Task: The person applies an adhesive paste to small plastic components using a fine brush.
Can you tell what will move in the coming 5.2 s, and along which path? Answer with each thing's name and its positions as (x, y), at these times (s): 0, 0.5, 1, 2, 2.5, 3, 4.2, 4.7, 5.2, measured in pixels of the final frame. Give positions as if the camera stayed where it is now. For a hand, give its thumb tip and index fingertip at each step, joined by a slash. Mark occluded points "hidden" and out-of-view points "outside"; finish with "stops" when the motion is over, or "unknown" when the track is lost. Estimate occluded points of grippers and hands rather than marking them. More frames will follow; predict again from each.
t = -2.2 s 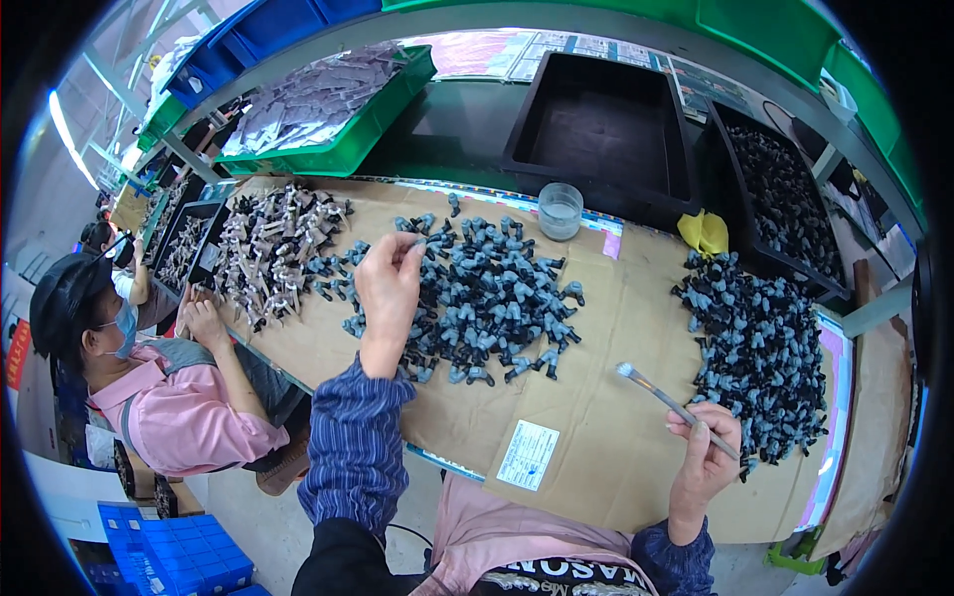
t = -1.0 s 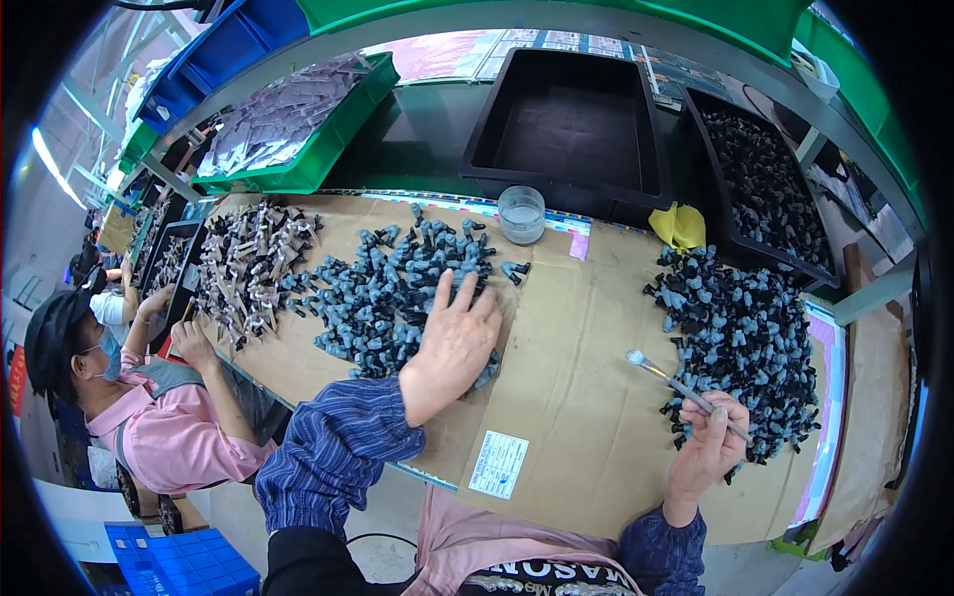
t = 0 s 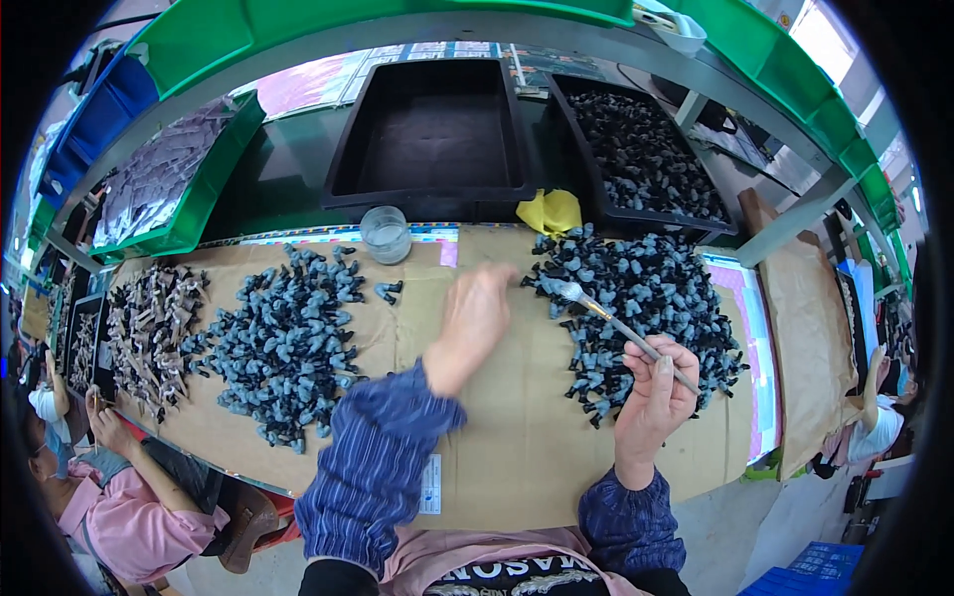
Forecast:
fine brush: (632, 337) (657, 338) (641, 302) (405, 209) (397, 224) (400, 231) (408, 230) (411, 241) (417, 201)
small blue-grey and black plastic component: hidden hidden (516, 263) (517, 347) (519, 343) (521, 340) (520, 337) (516, 334) (469, 304)
left hand: (503, 286)/(512, 275) (534, 248)/(540, 231) (512, 272)/(510, 257) (513, 352)/(517, 336) (514, 349)/(518, 334) (518, 347)/(517, 330) (517, 345)/(516, 327) (514, 343)/(512, 325) (468, 313)/(465, 300)
right hand: (666, 358)/(663, 347) (690, 357)/(685, 347) (680, 318)/(673, 306) (402, 210)/(405, 205) (411, 230)/(397, 218) (436, 268)/(424, 258) (436, 257)/(415, 246) (448, 256)/(422, 245) (426, 195)/(423, 192)

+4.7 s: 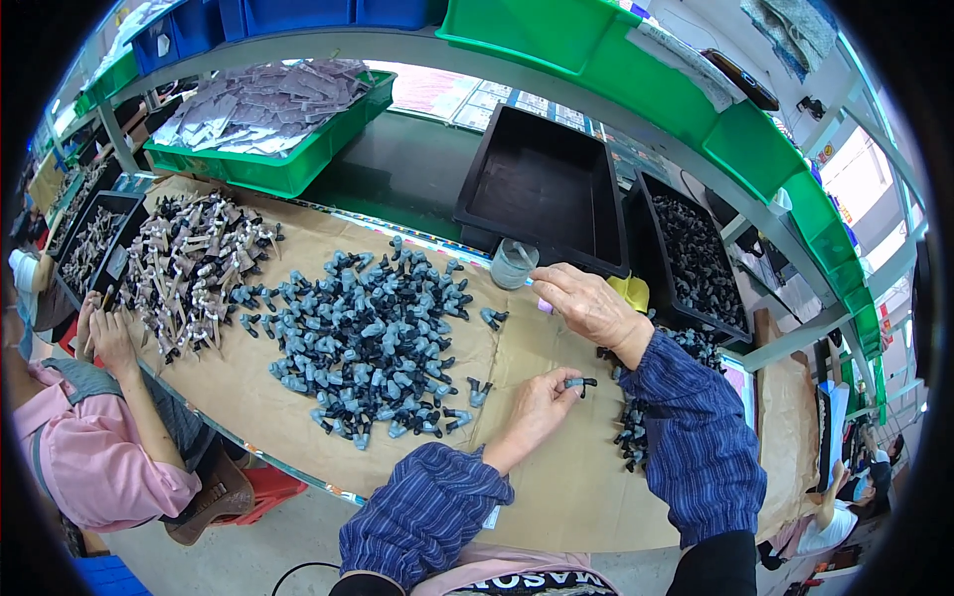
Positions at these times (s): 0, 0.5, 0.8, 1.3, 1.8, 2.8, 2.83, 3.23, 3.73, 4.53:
fine brush: (529, 280) (548, 249) (555, 239) (552, 236) (553, 236) (587, 239) (593, 241) (642, 356) (643, 394) (643, 410)
small blue-grey and black plastic component: (580, 383) (550, 349) (533, 307) (533, 304) (534, 306) (524, 302) (526, 303) (544, 349) (568, 365) (558, 358)
left hand: (578, 390)/(576, 375) (548, 356)/(546, 344) (532, 313)/(529, 303) (532, 310)/(532, 300) (533, 310)/(537, 302) (524, 310)/(523, 303) (524, 312)/(523, 306) (536, 355)/(535, 345) (563, 373)/(558, 364) (550, 366)/(547, 361)
right hand: (556, 304)/(540, 287) (558, 248)/(554, 244) (563, 228)/(561, 231) (564, 220)/(560, 225) (563, 221)/(560, 227) (608, 227)/(601, 232) (615, 230)/(608, 234) (671, 361)/(664, 355) (655, 401)/(653, 390) (651, 419)/(655, 408)

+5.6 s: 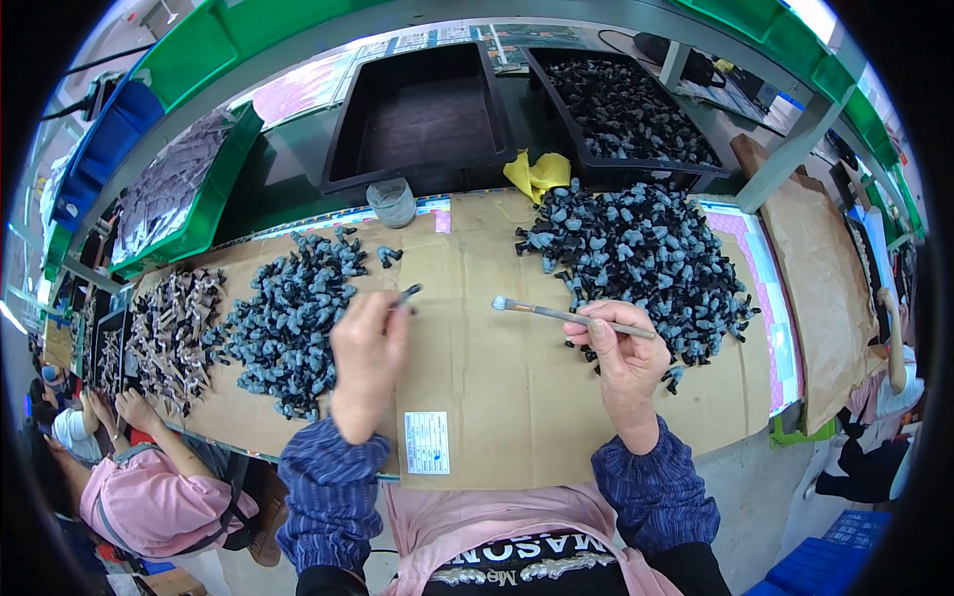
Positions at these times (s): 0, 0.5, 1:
fine brush: (572, 317) (630, 314) (633, 320)
left hand: (398, 309)/(396, 299) (490, 248)/(494, 237) (346, 243)/(348, 239)
right hand: (596, 321)/(591, 311) (667, 319)/(662, 310) (677, 322)/(668, 318)

